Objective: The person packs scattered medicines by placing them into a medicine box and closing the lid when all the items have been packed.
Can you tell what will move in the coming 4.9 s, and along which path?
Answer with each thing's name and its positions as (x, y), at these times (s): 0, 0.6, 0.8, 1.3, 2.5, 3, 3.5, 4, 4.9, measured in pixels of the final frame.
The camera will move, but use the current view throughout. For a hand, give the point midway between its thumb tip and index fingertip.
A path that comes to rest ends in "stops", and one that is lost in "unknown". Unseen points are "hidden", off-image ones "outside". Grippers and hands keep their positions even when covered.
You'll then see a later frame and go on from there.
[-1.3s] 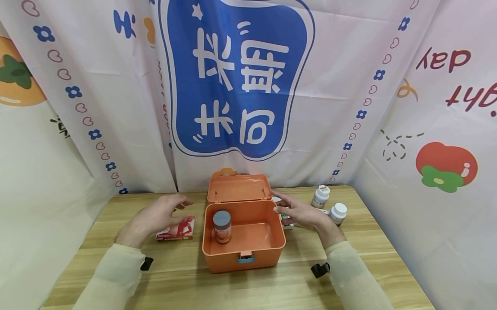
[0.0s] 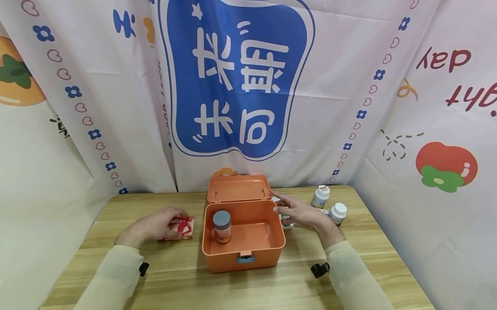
red and white medicine carton: (178, 228) (181, 228) (182, 227) (182, 221) (189, 207) (191, 203) (197, 201) (206, 203) (227, 210)
left hand: (179, 226) (180, 227) (180, 224) (182, 218) (187, 202) (189, 198) (196, 198) (205, 201) (224, 210)

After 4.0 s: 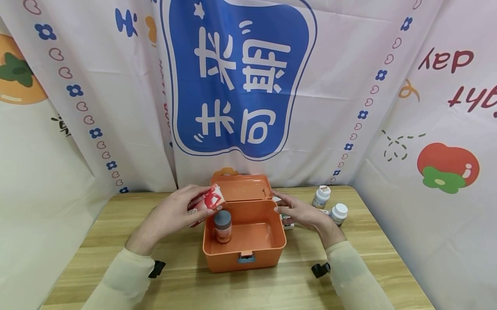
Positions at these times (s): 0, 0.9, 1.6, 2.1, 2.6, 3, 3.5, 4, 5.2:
red and white medicine carton: (207, 202) (228, 210) (239, 221) (240, 226) (239, 227) (237, 228) (238, 230) (241, 236) (234, 246)
left hand: (206, 200) (225, 210) (238, 219) (240, 223) (239, 224) (237, 225) (236, 229) (239, 236) (224, 216)

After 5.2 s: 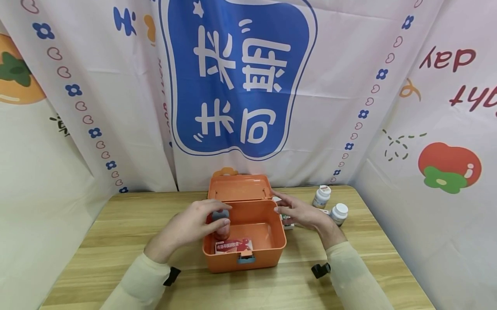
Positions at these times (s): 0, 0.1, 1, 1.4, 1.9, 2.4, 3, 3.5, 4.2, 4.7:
left hand: (223, 216) (221, 215) (208, 205) stops
right hand: (266, 199) (266, 199) (266, 199) (266, 199) (266, 199) (266, 199) (269, 196) (286, 189) (302, 181) (314, 180)

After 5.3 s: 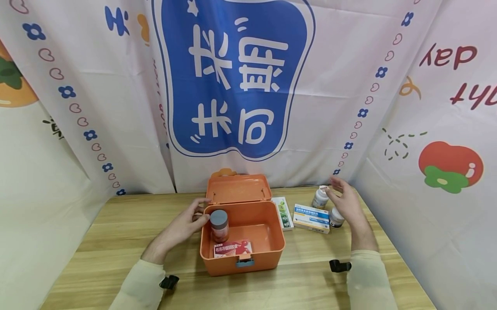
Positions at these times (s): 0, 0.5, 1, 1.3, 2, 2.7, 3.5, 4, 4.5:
white pill bottle with printed cap: (321, 197) (321, 197) (320, 196) (322, 195) (328, 188) (323, 184) (310, 183) (300, 184) (289, 187)
right hand: (322, 183) (319, 186) (317, 190) (317, 190) (323, 182) (319, 180) (304, 179) (294, 182) (284, 185)

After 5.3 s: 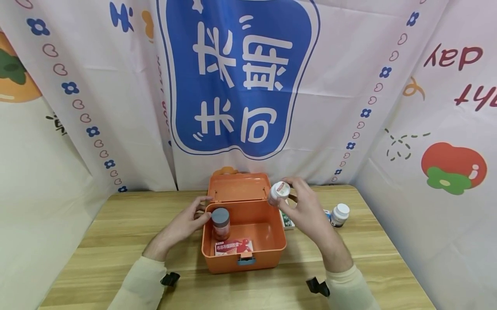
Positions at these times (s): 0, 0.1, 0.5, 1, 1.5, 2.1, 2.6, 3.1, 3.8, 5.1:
white pill bottle with printed cap: (279, 193) (277, 194) (269, 198) (261, 203) (251, 209) (243, 212) (239, 214) (239, 221) stops
right hand: (272, 191) (270, 192) (262, 197) (252, 203) (243, 208) (235, 210) (231, 210) (231, 207) (246, 199) (285, 186)

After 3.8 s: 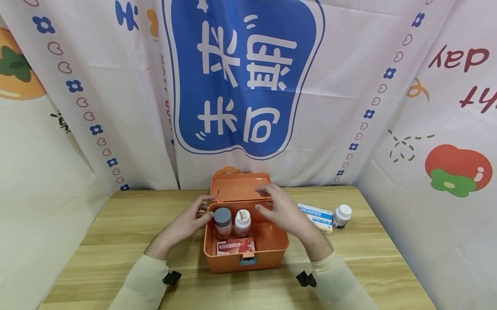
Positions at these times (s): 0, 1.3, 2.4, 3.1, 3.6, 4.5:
right hand: (249, 199) (287, 186) (312, 184) (326, 185) (332, 189) (334, 205)

